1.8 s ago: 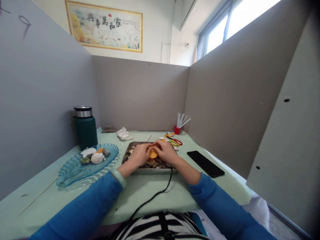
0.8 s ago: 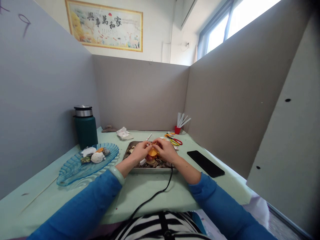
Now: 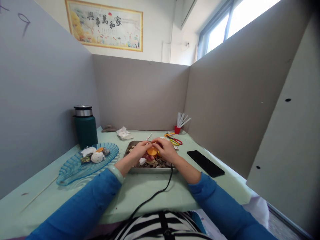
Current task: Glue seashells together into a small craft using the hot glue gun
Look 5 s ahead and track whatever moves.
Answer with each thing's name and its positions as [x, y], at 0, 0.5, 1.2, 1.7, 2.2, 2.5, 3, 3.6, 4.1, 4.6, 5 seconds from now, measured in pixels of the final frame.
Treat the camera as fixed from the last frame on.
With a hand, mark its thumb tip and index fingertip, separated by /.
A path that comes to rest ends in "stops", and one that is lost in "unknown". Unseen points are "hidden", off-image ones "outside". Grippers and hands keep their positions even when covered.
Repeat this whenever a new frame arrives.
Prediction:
right hand: [154, 144]/[152, 143] [154, 145]/[152, 144] [154, 145]/[154, 148] [154, 145]/[155, 149] [153, 145]/[155, 149] [153, 146]/[155, 149] [154, 145]/[154, 147] stops

